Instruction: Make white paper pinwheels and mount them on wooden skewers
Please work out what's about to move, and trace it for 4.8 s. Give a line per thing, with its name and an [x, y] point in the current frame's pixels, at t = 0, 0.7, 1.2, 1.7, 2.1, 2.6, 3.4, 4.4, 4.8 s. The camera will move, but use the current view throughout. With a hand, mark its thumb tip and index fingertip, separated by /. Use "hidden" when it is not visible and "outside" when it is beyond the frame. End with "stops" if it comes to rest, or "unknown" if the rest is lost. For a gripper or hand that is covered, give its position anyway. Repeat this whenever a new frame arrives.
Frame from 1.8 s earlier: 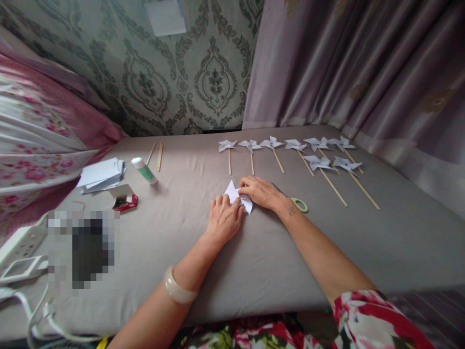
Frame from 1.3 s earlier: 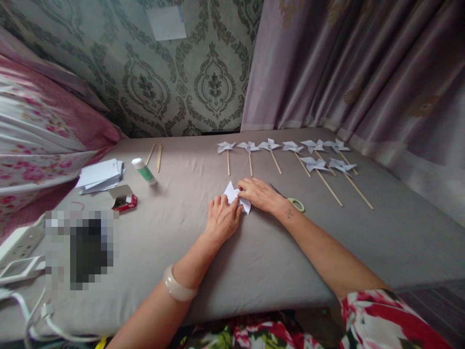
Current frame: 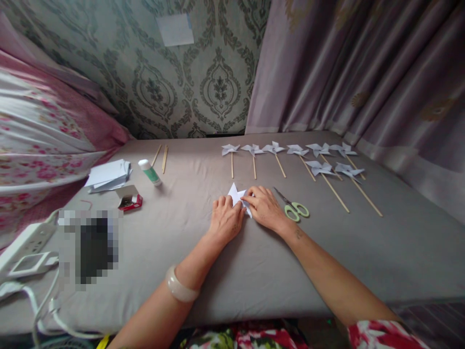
left hand: [245, 209]/[240, 206] [212, 202]/[213, 204] [222, 204]/[220, 205] unknown

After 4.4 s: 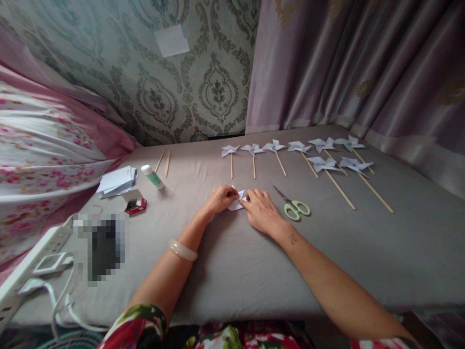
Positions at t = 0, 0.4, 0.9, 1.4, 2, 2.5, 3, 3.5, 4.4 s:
white paper pinwheel: [239, 200] [240, 199] [240, 199] [241, 199] [238, 199] [237, 200] [241, 199] [241, 199] [231, 176]
left hand: [237, 197]/[239, 198] [238, 197]/[239, 199] [238, 197]/[240, 198] [239, 197]/[240, 198] [237, 198]/[240, 199] [235, 199]/[228, 190] [236, 200]/[230, 197] [236, 199]/[231, 199] [211, 168]/[216, 171]
right hand: [247, 206]/[241, 205] [247, 206]/[241, 205] [250, 202]/[242, 201] [249, 203]/[241, 201] [242, 202]/[243, 204] [237, 198]/[238, 196] [241, 202]/[239, 195] [242, 203]/[240, 198] [231, 176]/[230, 178]

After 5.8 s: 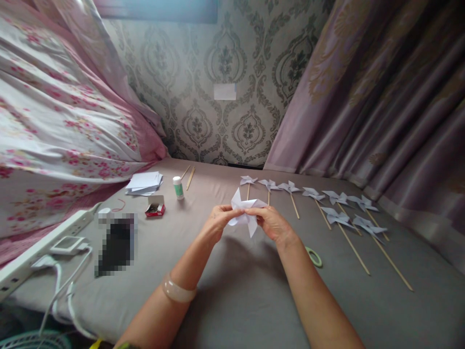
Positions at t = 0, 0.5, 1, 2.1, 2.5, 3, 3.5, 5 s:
left hand: [247, 211]/[245, 212] [244, 210]/[243, 210] [242, 209]/[241, 208] [246, 209]/[245, 209] [246, 210]/[244, 210] [242, 208]/[242, 208] [239, 204]/[241, 208] [242, 211]/[240, 210]
right hand: [244, 211]/[242, 207] [245, 207]/[243, 208] [254, 196]/[255, 202] [246, 204]/[247, 205] [246, 204]/[246, 205] [248, 198]/[247, 205] [243, 205]/[245, 204] [240, 207]/[242, 208]

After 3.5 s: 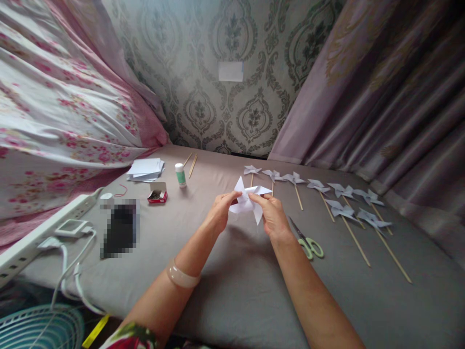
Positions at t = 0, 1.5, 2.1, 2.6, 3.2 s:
white paper pinwheel: [248, 199] [246, 200] [207, 181] [210, 180] [220, 184]
left hand: [243, 193]/[245, 197] [246, 200]/[244, 199] [207, 182]/[204, 183] [210, 181]/[207, 184] [219, 184]/[214, 187]
right hand: [248, 194]/[249, 193] [245, 196]/[246, 197] [237, 216]/[237, 217] [213, 195]/[212, 200] [236, 232]/[232, 225]

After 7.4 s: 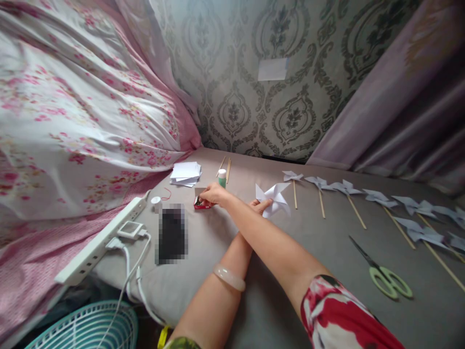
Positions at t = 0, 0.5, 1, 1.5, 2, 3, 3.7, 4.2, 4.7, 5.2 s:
white paper pinwheel: hidden hidden [288, 214] [281, 212] [284, 214] [285, 215] [284, 215] [300, 224] [312, 227] [314, 226]
right hand: [199, 199]/[199, 200] [239, 216]/[245, 219] [307, 235]/[310, 238] [326, 235]/[318, 232] [316, 237]/[307, 233] [321, 234]/[312, 231] [314, 240]/[314, 243] [320, 234]/[316, 234] [316, 233]/[312, 231] [320, 232]/[314, 231]

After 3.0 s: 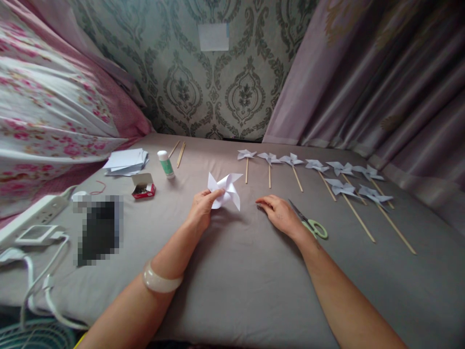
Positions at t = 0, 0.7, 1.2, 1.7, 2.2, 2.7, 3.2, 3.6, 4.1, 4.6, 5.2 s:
white paper pinwheel: [225, 191] [224, 192] [235, 197] [241, 197] [242, 196] [241, 194] [241, 194] [242, 195] [244, 196] [247, 196] [247, 193]
small metal thumbtack: [256, 204] [256, 213] [247, 202] hidden hidden hidden hidden hidden hidden hidden hidden
left hand: [226, 191]/[222, 193] [226, 192]/[223, 193] [236, 197]/[234, 198] [245, 199]/[244, 201] [247, 200]/[245, 200] [245, 200]/[245, 202] [245, 200]/[246, 202] [247, 200]/[246, 202] [247, 200]/[246, 201] [249, 201]/[249, 198] [249, 200]/[246, 194]
right hand: [261, 204]/[256, 203] [257, 211]/[257, 214] [248, 202]/[248, 204] [245, 201]/[243, 201] [247, 200]/[245, 201] [247, 200]/[246, 202] [247, 200]/[251, 202] [246, 199]/[257, 189] [244, 200]/[243, 197] [247, 199]/[246, 199] [249, 197]/[246, 199]

